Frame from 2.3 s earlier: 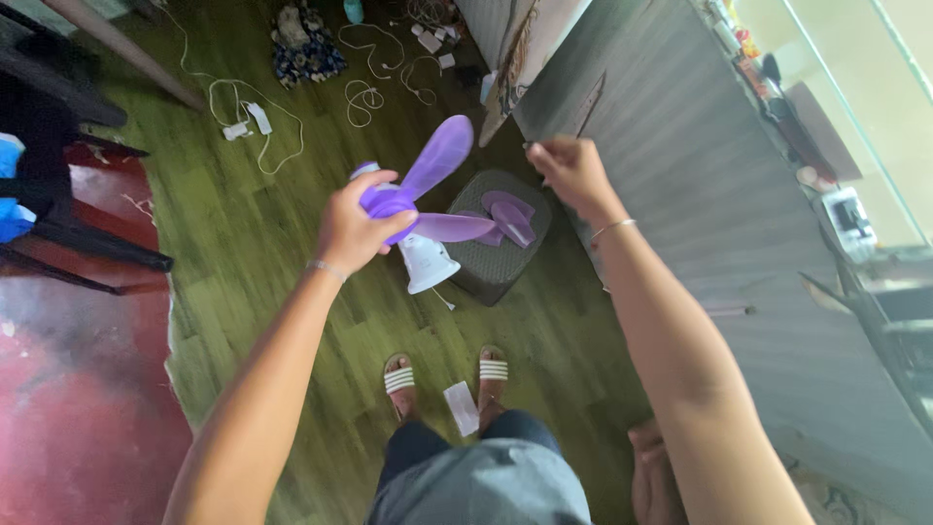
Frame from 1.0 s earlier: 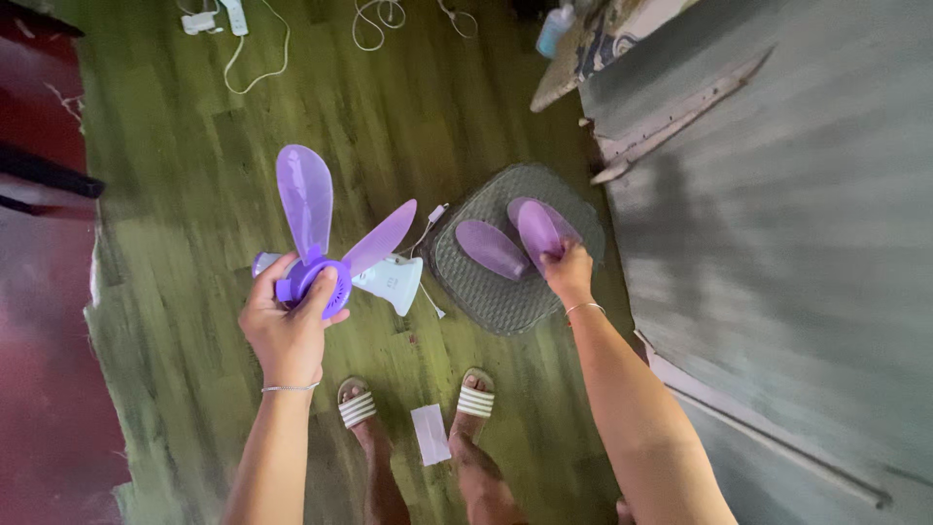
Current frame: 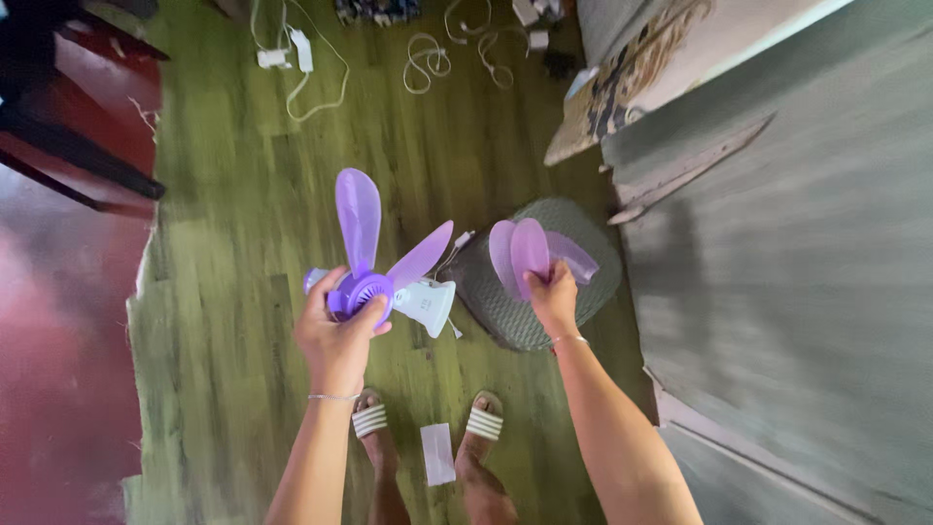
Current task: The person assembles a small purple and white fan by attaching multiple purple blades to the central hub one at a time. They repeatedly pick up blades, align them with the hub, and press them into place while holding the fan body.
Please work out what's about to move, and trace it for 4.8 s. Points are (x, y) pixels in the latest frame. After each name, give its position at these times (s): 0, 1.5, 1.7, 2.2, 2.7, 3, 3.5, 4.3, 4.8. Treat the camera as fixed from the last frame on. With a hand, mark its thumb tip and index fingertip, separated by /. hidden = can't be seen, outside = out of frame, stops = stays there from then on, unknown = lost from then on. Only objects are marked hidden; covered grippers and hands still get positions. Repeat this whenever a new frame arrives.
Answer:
purple and white fan: (370, 296) (311, 369) (318, 348) (344, 307) (323, 339) (329, 368) (328, 412) (345, 415) (358, 390)
purple fan blade: (506, 258) (402, 235) (425, 210) (503, 191) (721, 279) hidden hidden (383, 133) (464, 105)
purple fan blade: (529, 254) (484, 302) (522, 327) (601, 314) (791, 443) hidden hidden (607, 238) (667, 218)
left hand: (380, 295)/(350, 267) (326, 396)/(265, 275) (326, 377)/(289, 274) (311, 363)/(294, 232) (350, 381)/(287, 220) (392, 430)/(323, 240) (404, 454)/(338, 310) (417, 456)/(357, 319) (423, 426)/(364, 294)
right hand: (528, 273)/(541, 266) (438, 296)/(407, 249) (446, 292)/(418, 241) (486, 274)/(462, 209) (652, 407)/(675, 316) unknown

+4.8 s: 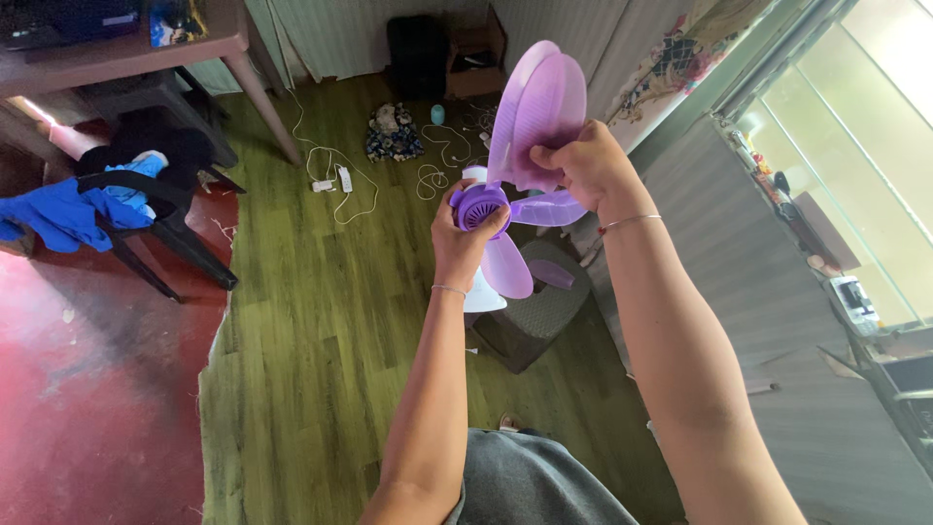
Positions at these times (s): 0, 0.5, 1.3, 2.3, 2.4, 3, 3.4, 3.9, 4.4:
purple fan blade: (515, 108) (518, 110) (534, 120) (530, 167) (528, 175) (515, 197) (535, 191) (576, 213) (556, 243)
purple fan blade: (548, 118) (549, 122) (528, 155) (549, 147) (542, 159) (527, 184) (551, 179) (507, 164) (490, 181)
left hand: (505, 210)/(478, 183) (509, 211)/(483, 185) (510, 223)/(484, 194) (494, 215)/(484, 177) (491, 220)/(487, 182) (498, 230)/(487, 180) (486, 228)/(472, 171) (492, 223)/(473, 156) (495, 212)/(483, 162)
right hand: (532, 153)/(531, 146) (531, 154)/(527, 141) (526, 190)/(526, 175) (572, 162)/(561, 166) (578, 160)/(554, 162) (559, 180)/(545, 182) (574, 186)/(555, 173) (522, 194)/(513, 189) (501, 213)/(489, 200)

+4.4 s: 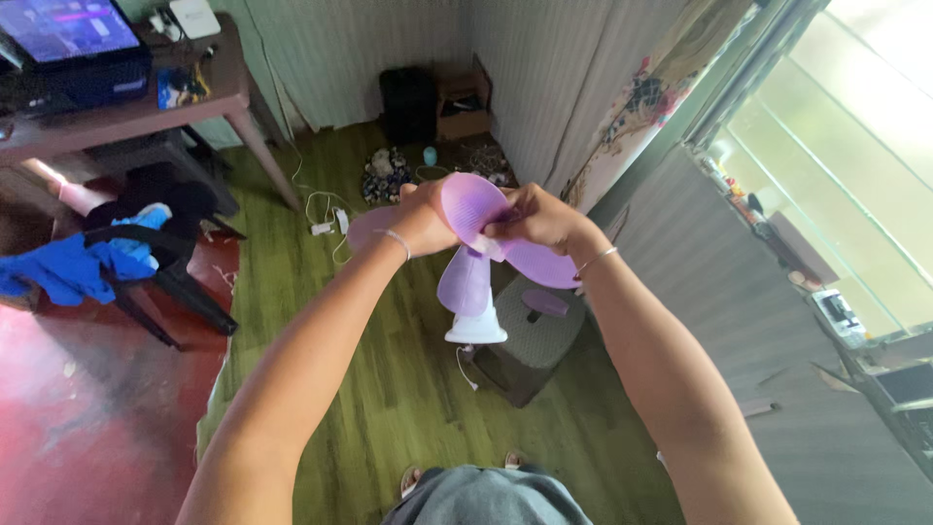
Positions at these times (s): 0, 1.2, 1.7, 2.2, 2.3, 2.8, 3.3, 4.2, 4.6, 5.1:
purple and white fan: (474, 251) (481, 224) (476, 214) (467, 221) (464, 220) (461, 228) (461, 231) (454, 239) (451, 243) (453, 234)
purple fan blade: (542, 264) (548, 274) (536, 270) (538, 259) (535, 260) (532, 261) (530, 264) (522, 267) (520, 273) (512, 280)
purple fan blade: (475, 209) (513, 169) (570, 138) (550, 143) (539, 143) (539, 149) (528, 151) (512, 162) (510, 172) (520, 191)
left hand: (483, 237)/(469, 192) (529, 240)/(463, 169) (511, 239)/(462, 186) (498, 222)/(450, 193) (497, 220)/(449, 194) (489, 223)/(449, 200) (488, 228)/(450, 205) (483, 235)/(444, 212) (482, 239)/(441, 215) (486, 238)/(441, 206)
right hand: (487, 237)/(475, 226) (509, 194)/(503, 192) (548, 160)/(545, 147) (526, 160)/(524, 155) (515, 163)/(512, 160) (512, 169)/(509, 166) (504, 176)/(505, 173) (490, 192)/(489, 187) (485, 202)/(483, 199) (521, 191)/(527, 142)

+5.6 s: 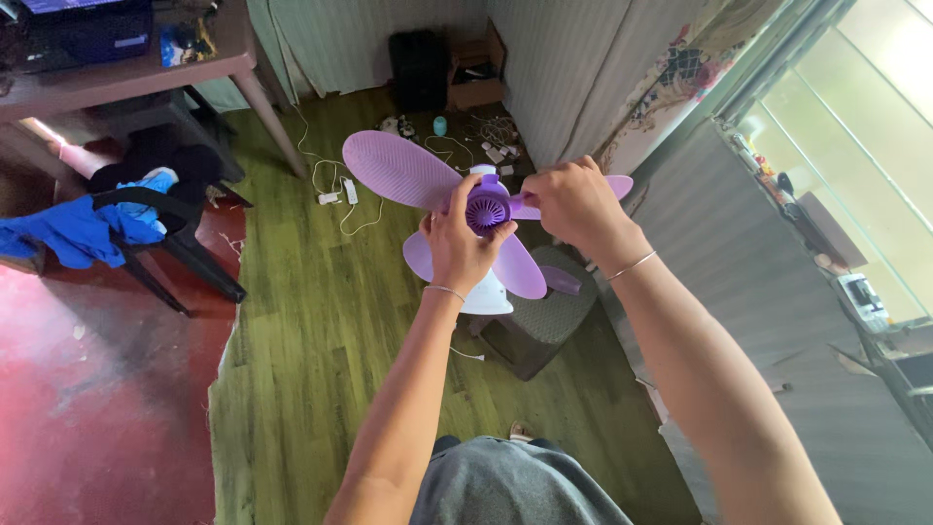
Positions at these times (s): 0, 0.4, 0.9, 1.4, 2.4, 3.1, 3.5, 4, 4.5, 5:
purple and white fan: (485, 213) (492, 211) (497, 214) (517, 210) (501, 254) (471, 259) (460, 267) (461, 270) (467, 264) (481, 237)
purple fan blade: (518, 267) (501, 268) (478, 280) (473, 280) (465, 282) hidden hidden hidden hidden (494, 295)
purple fan blade: (577, 194) (537, 209) (550, 260) (554, 265) (542, 286) (510, 276) (498, 280) (503, 281) (521, 278) (547, 259)
purple fan blade: (560, 280) (560, 280) (560, 280) (560, 280) (560, 280) (541, 282) (535, 285) (543, 273) (561, 224) (574, 168)
left hand: (514, 229)/(481, 179) (510, 232)/(494, 173) (506, 244)/(487, 147) (513, 261)/(492, 184) (523, 270)/(489, 234) (490, 268)/(463, 244) (478, 274)/(451, 255) (481, 276)/(449, 259) (493, 271)/(456, 254) (507, 243)/(471, 220)
right hand: (536, 203)/(535, 204) (514, 223)/(528, 177) (499, 237)/(504, 196) (513, 222)/(522, 195) (576, 223)/(568, 226) (555, 286)/(555, 288) (548, 300)/(553, 274) (546, 289)/(548, 289) (551, 241)/(547, 239) (557, 192)/(552, 189)

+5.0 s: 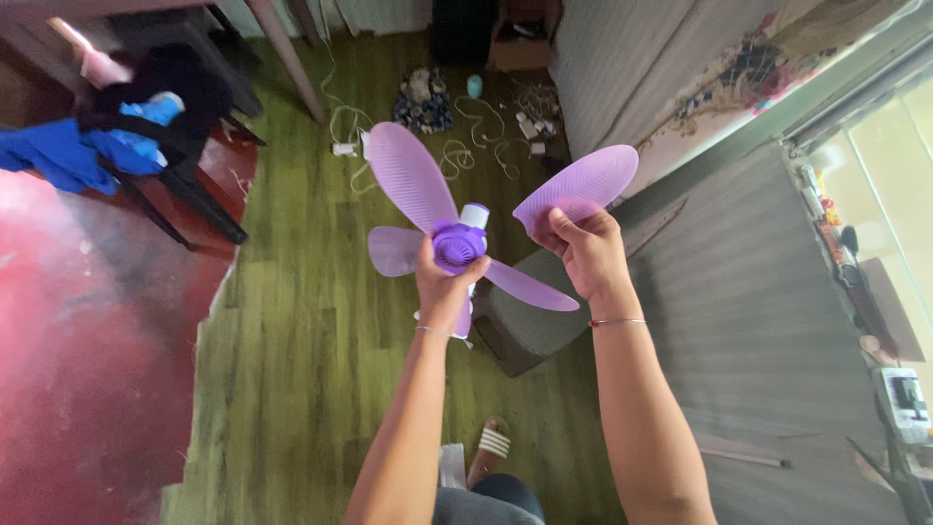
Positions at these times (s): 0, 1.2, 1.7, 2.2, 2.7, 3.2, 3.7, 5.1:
purple and white fan: (459, 248) (450, 224) (446, 229) (440, 237) (425, 224) (446, 219) (444, 222) (476, 215)
purple fan blade: (462, 318) (453, 316) (452, 322) (445, 327) (409, 323) (368, 290) (357, 287) (417, 316)
purple fan blade: (531, 287) (528, 276) (527, 280) (518, 287) (500, 287) (499, 296) (486, 303) (553, 292)
purple fan blade: (579, 190) (539, 145) (533, 145) (519, 165) (502, 184) (557, 198) (551, 215) (569, 175)
left hand: (487, 261)/(452, 226) (488, 236)/(451, 190) (482, 240)/(449, 201) (478, 252)/(439, 210) (463, 239)/(424, 199) (480, 245)/(437, 191) (479, 242)/(441, 185) (483, 256)/(445, 165)
right hand: (556, 212)/(551, 207) (513, 175)/(512, 174) (504, 185)/(504, 180) (491, 210)/(488, 206) (524, 240)/(514, 151) (519, 203)/(508, 175) (510, 227)/(502, 197) (467, 244)/(500, 220)

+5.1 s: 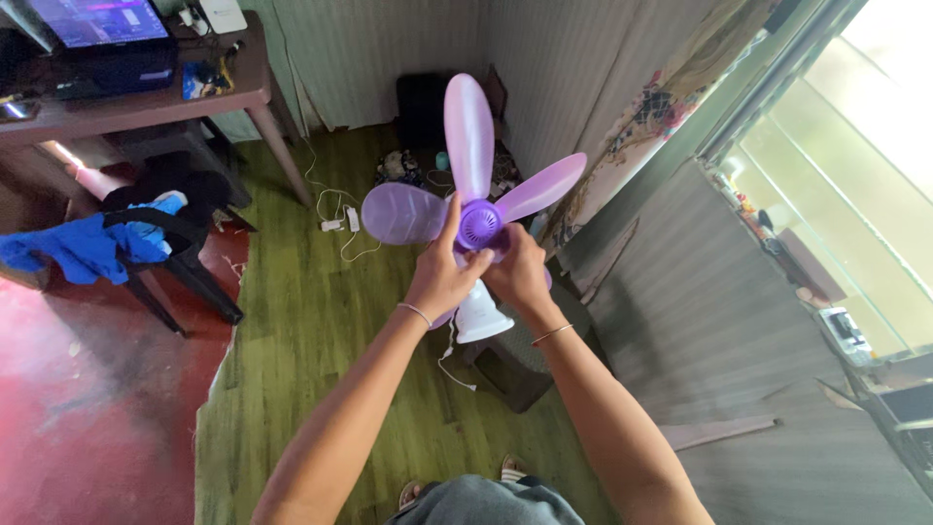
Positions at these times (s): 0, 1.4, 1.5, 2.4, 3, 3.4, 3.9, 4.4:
purple and white fan: (478, 227) (489, 216) (490, 217) (490, 208) (501, 205) (494, 205) (495, 207) (488, 215)
purple fan blade: (442, 314) (459, 294) (457, 295) (494, 305) (506, 307) (480, 307) (473, 306) (471, 310)
purple fan blade: (545, 277) (514, 270) (512, 270) hidden hidden hidden hidden hidden
left hand: (489, 254)/(453, 190) (462, 213)/(466, 201) (464, 224)/(466, 207) (473, 200)/(452, 186) (479, 237)/(459, 216) (478, 238)/(464, 225) (481, 238)/(467, 223) (469, 240)/(465, 212)
right hand: (472, 254)/(496, 234) (510, 228)/(501, 222) (509, 229)/(501, 225) (483, 212)/(519, 166) (519, 191)/(531, 181) (507, 203)/(535, 176) (505, 204)/(537, 185) (492, 210)/(529, 196)

